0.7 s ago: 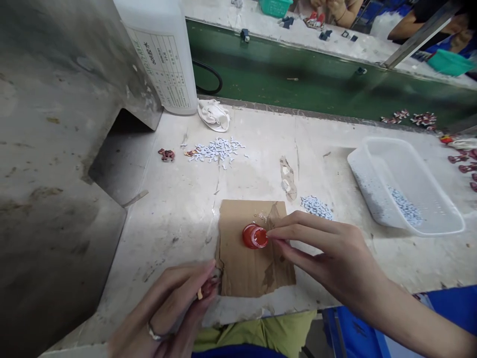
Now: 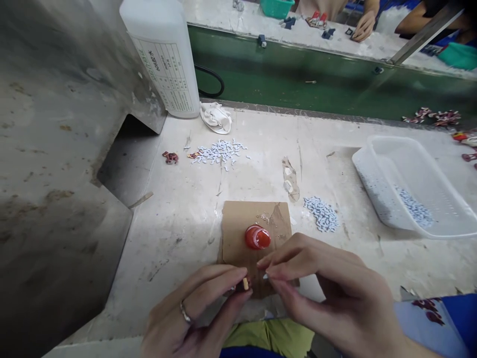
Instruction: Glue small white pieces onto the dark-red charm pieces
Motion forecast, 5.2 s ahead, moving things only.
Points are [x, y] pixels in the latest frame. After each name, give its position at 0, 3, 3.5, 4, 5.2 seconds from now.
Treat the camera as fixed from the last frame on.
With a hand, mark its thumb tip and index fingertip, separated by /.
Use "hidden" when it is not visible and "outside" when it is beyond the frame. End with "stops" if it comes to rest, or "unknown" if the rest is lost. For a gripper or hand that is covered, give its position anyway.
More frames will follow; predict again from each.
dark-red charm piece: [243, 284] [293, 157] stops
small white piece: hidden hidden [298, 219] [284, 235] [262, 273]
right hand: [274, 275]/[272, 289] [320, 234]/[299, 234] [311, 224]/[300, 227] [292, 238]/[286, 242] [270, 274]/[263, 281]

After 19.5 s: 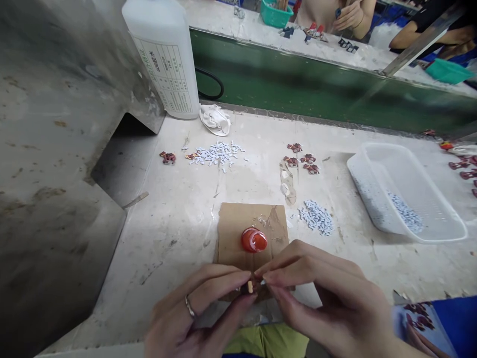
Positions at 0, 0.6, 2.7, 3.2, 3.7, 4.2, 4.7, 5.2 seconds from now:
dark-red charm piece: [249, 286] [250, 285] [289, 138] stops
dark-red charm piece: hidden hidden hidden hidden [214, 285] [223, 289] [243, 288] [250, 288]
small white piece: hidden hidden hidden [296, 233] [279, 239] [263, 240] [269, 263] [258, 285]
right hand: [274, 284]/[267, 294] [274, 297]/[252, 290] [312, 232]/[291, 231] [303, 236]/[297, 234] [290, 240]/[284, 244] [278, 245]/[265, 247] [282, 265]/[276, 276] [268, 285]/[264, 300]

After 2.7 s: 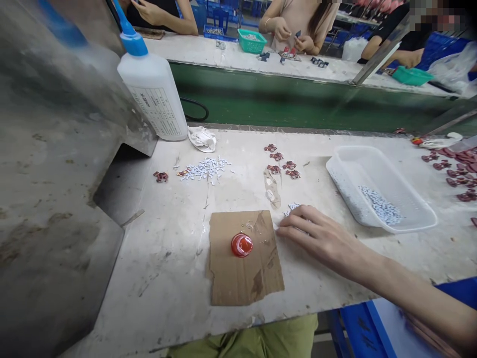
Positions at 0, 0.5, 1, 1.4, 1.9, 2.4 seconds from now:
dark-red charm piece: hidden hidden [207, 290] [213, 292] [231, 288] [237, 288]
small white piece: hidden [283, 236] [264, 242] [248, 244] [250, 262] [242, 283]
right hand: [295, 233]/[278, 234] [289, 238]/[284, 236] [274, 242]/[269, 246] [262, 247]/[249, 250] [263, 264]/[254, 272] [251, 282]/[245, 295]

